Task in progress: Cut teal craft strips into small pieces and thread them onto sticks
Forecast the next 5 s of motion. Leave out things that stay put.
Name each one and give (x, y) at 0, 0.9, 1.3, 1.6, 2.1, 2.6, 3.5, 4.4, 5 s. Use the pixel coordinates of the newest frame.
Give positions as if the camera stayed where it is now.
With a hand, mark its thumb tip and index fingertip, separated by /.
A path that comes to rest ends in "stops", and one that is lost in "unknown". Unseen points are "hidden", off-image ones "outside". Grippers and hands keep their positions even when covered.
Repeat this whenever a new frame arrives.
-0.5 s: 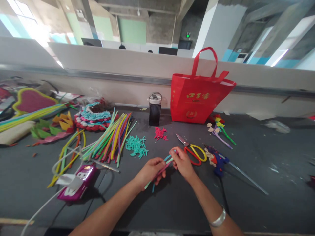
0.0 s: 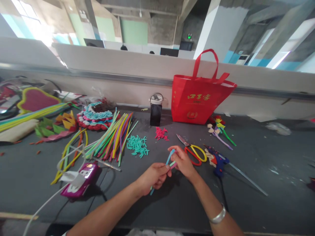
blue pipe cleaner: (162, 168) (167, 174) (168, 183) (167, 181) (167, 180) (167, 181) (167, 180) (160, 184) (157, 183)
light green pipe cleaner: (161, 174) (171, 180) (171, 186) (171, 184) (170, 183) (170, 183) (169, 183) (184, 188) (183, 188)
pink pipe cleaner: (167, 171) (175, 179) (174, 184) (174, 182) (173, 182) (174, 181) (173, 179) (187, 182) (180, 182)
pile of small teal pieces: (138, 146) (143, 145) (148, 149) (152, 155) (152, 155) (155, 156) (159, 157) stops
left hand: (170, 164)/(169, 174) (148, 147)/(145, 139) (156, 151)/(152, 141) (151, 140)/(144, 131) (151, 144)/(144, 137) (153, 148)/(151, 139) unknown
right hand: (172, 152)/(169, 152) (177, 146)/(176, 155) (166, 154)/(167, 163) (167, 154)/(167, 162) (167, 153)/(167, 161) (167, 154)/(167, 161) (175, 148)/(172, 156) (182, 160)/(177, 153) (178, 163)/(174, 164)

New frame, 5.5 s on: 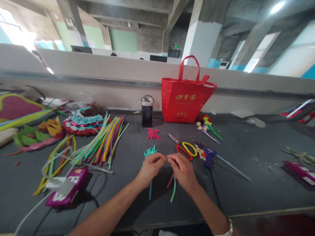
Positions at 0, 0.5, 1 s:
blue pipe cleaner: (151, 178) (150, 173) (147, 170)
blue hot glue gun: (206, 154) (207, 153) (226, 147)
left hand: (167, 158)/(167, 162) (164, 153)/(161, 158) (155, 147)/(155, 152)
right hand: (171, 159)/(168, 159) (204, 158)/(209, 165) (215, 155)/(216, 151)

